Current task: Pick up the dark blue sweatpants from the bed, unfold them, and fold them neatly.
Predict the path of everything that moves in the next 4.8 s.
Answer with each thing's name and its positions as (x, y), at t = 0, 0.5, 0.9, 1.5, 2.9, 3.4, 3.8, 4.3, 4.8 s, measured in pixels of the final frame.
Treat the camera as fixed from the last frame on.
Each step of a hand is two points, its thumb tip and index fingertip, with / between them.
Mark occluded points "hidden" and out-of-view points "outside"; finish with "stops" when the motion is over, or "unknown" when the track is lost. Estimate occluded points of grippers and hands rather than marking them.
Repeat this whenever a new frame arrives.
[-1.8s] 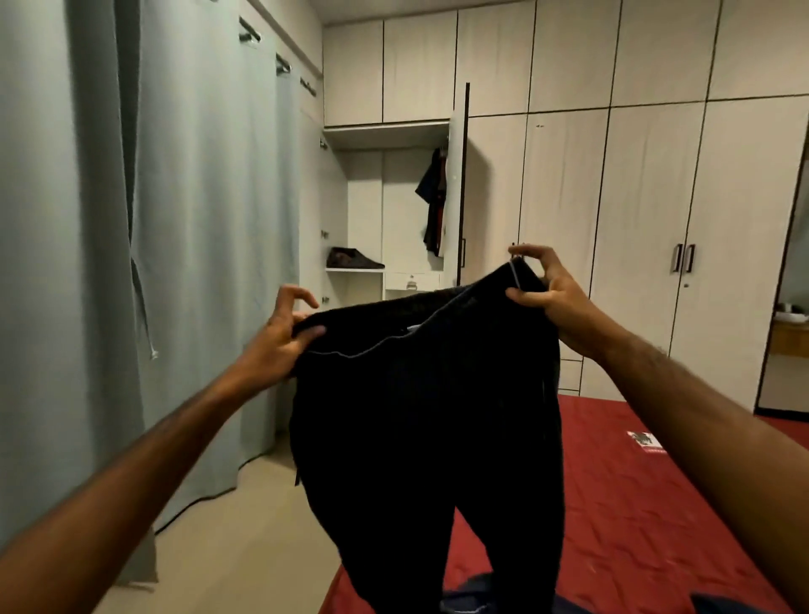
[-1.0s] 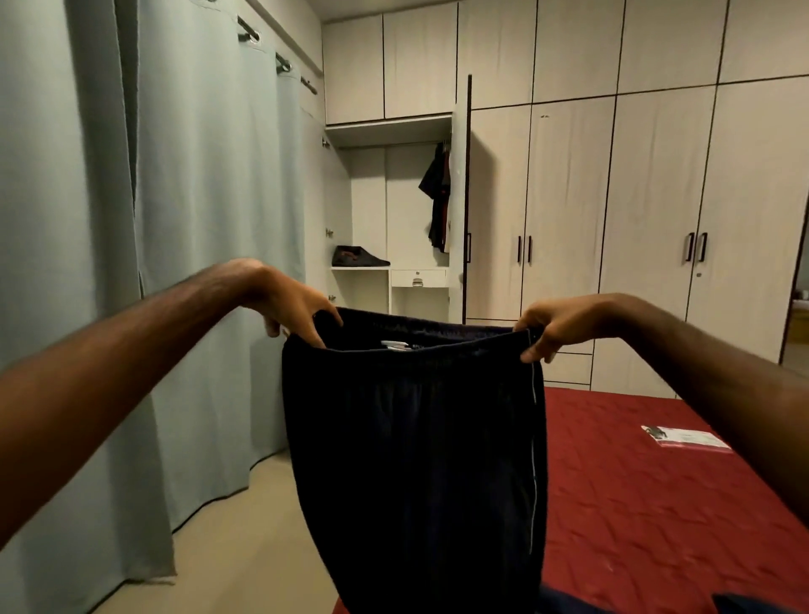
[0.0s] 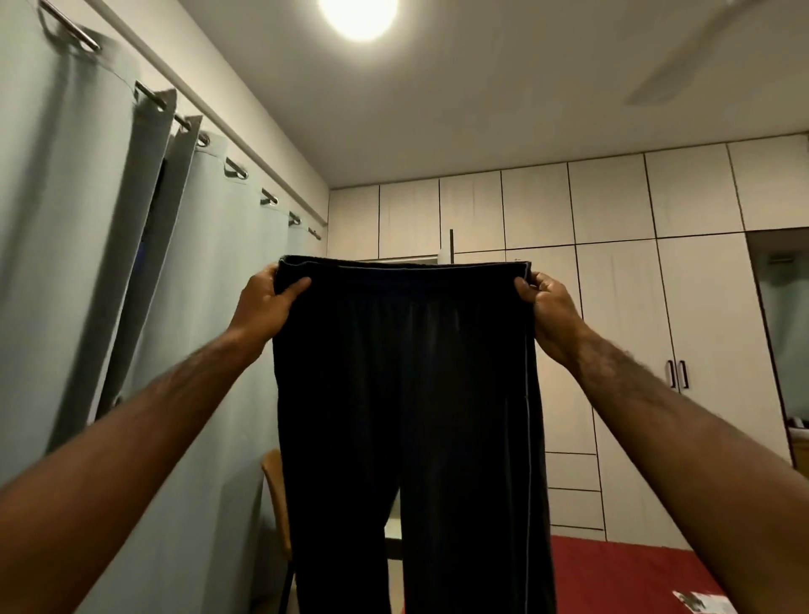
dark blue sweatpants with white piping: (411, 430) (404, 437) (414, 453) (470, 422) (442, 360) (445, 438) (466, 598) outside outside
left hand: (308, 278)/(303, 267) (327, 273)/(316, 288) (412, 257)/(401, 266) (429, 301)/(439, 270) (431, 107)/(407, 87) (415, 249)/(409, 252) (437, 444)/(437, 437) (454, 590)/(451, 584) outside
right hand: (518, 281)/(507, 276) (509, 284)/(508, 290) (428, 268)/(432, 272) (483, 234)/(472, 230) (539, 131)/(540, 141) (496, 258)/(496, 273) (499, 448)/(504, 455) (505, 599)/(510, 605) outside

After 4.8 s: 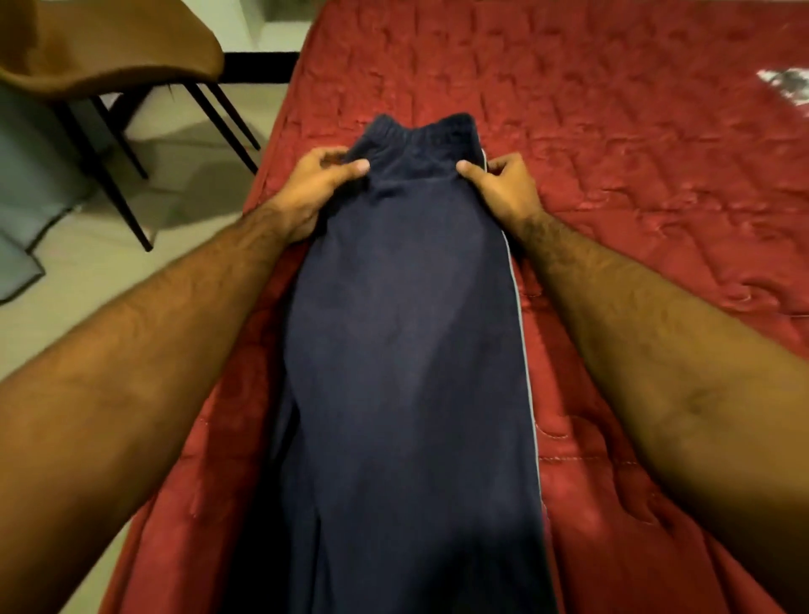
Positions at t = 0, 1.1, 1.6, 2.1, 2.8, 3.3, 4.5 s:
dark blue sweatpants with white piping: (404, 380) hidden hidden hidden hidden outside outside
left hand: (369, 176)/(363, 170) outside unknown

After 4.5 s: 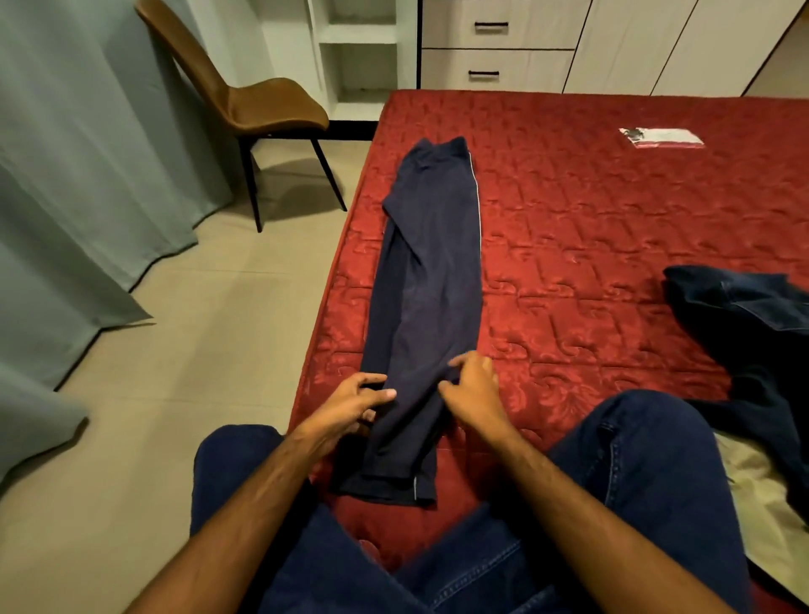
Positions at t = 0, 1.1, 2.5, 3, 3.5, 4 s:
dark blue sweatpants with white piping: (430, 310) (411, 300) (422, 294) (418, 279) (412, 299) (412, 313)
left hand: (393, 395)/(387, 383) (360, 369)/(366, 319) (413, 239)/(406, 225) (397, 233)/(380, 212) (391, 281)/(373, 275) (383, 328)/(369, 332)
right hand: (442, 390)/(448, 372) (410, 326)/(410, 315) (445, 263)/(460, 259) (439, 260)/(458, 256) (421, 309)/(430, 305) (419, 361)/(426, 349)

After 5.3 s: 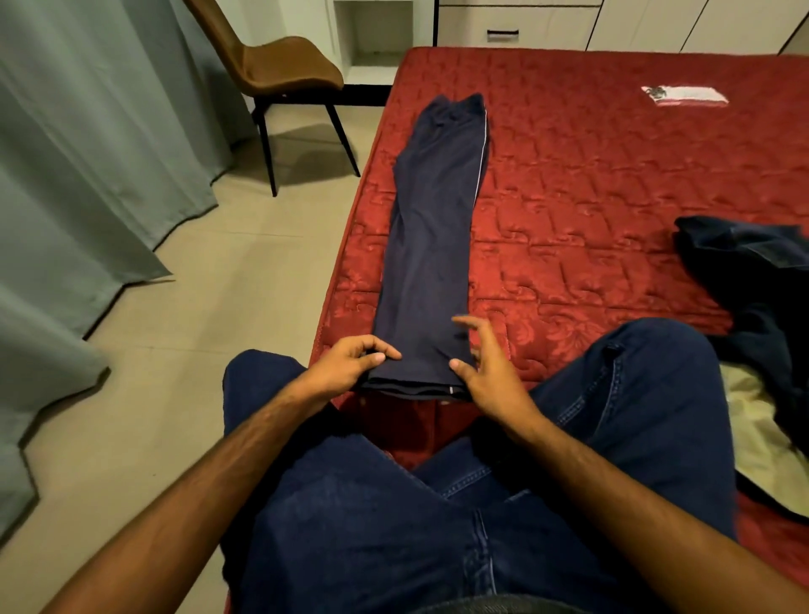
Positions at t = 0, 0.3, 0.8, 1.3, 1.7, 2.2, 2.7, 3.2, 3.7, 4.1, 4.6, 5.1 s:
dark blue sweatpants with white piping: (430, 247) (434, 245) (433, 216) (435, 190) (435, 193) (436, 182) (438, 179) (437, 185) (436, 184) (442, 224) (450, 251) (440, 231)
left hand: (380, 355)/(394, 358) (363, 381)/(395, 358) (377, 344)/(399, 326) (409, 193)/(412, 201) (409, 202)/(402, 199) (404, 274)/(399, 251) (394, 273)/(396, 262) (381, 276)/(390, 249) (397, 267)/(399, 262) (400, 324)/(412, 306) (414, 319)/(410, 323) (406, 191)/(404, 184)
right hand: (454, 365)/(451, 329) (461, 415)/(445, 357) (463, 338)/(442, 330) (454, 191)/(452, 181) (465, 202)/(480, 200) (446, 278)/(455, 263) (444, 264)/(450, 266) (475, 273)/(481, 254) (457, 265)/(455, 262) (477, 308)/(465, 308) (525, 314)/(495, 331) (485, 185)/(471, 184)

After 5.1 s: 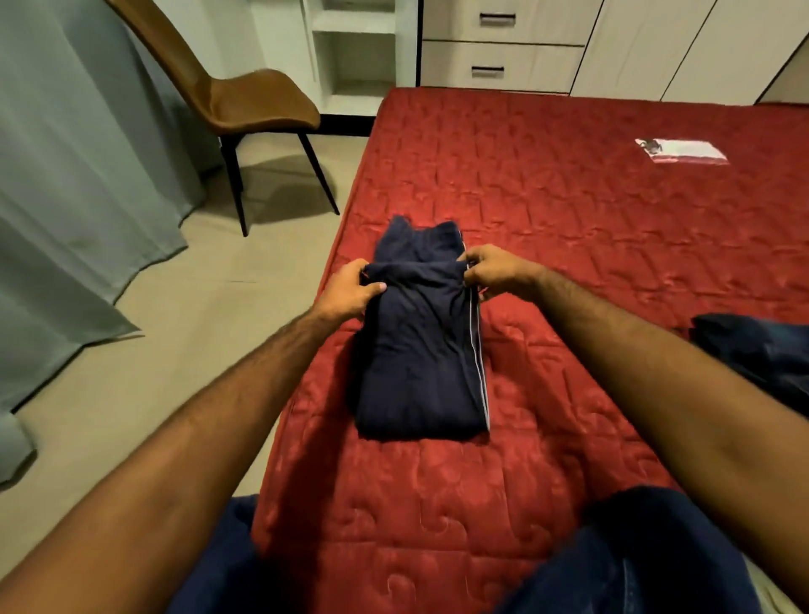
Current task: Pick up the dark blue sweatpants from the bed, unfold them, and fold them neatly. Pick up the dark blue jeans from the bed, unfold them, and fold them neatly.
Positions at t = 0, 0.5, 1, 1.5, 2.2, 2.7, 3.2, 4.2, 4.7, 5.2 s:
dark blue sweatpants with white piping: (421, 335) (417, 322) (419, 325) (422, 453) (422, 417) (415, 411) (437, 401) (512, 311) (574, 237) (581, 234)
left hand: (380, 285)/(378, 277) (412, 416)/(410, 345) (386, 408)/(397, 367) (392, 582)/(394, 530) (375, 322)/(371, 311) (395, 375)/(378, 368) (452, 377)/(452, 327) (511, 277)/(515, 288) (559, 242)/(551, 239) (530, 299)/(534, 286)
right hand: (474, 284)/(457, 281) (427, 397)/(426, 352) (466, 425)/(436, 378) (478, 556)/(451, 526) (451, 316)/(453, 307) (406, 406)/(420, 361) (441, 346)/(435, 342) (582, 254)/(564, 253) (604, 242)/(603, 251) (624, 300)/(630, 296)

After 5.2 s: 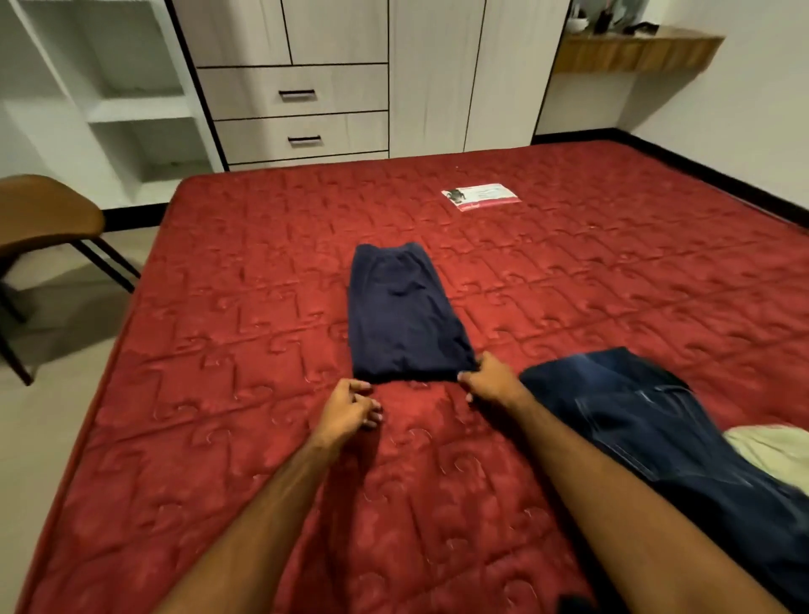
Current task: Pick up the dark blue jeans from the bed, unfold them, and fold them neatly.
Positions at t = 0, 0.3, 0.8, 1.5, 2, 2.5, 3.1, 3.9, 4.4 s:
dark blue denim jeans: (657, 443) (657, 443) (746, 520) (606, 568) (585, 574) (337, 532) outside outside outside
left hand: (366, 411)/(367, 395) (425, 498)/(434, 488) (478, 535)/(485, 524) (470, 589)/(453, 541) (467, 574)/(472, 550) outside outside outside outside
right hand: (462, 385)/(468, 375) (608, 499)/(599, 437) (708, 507)/(722, 453) outside outside unknown

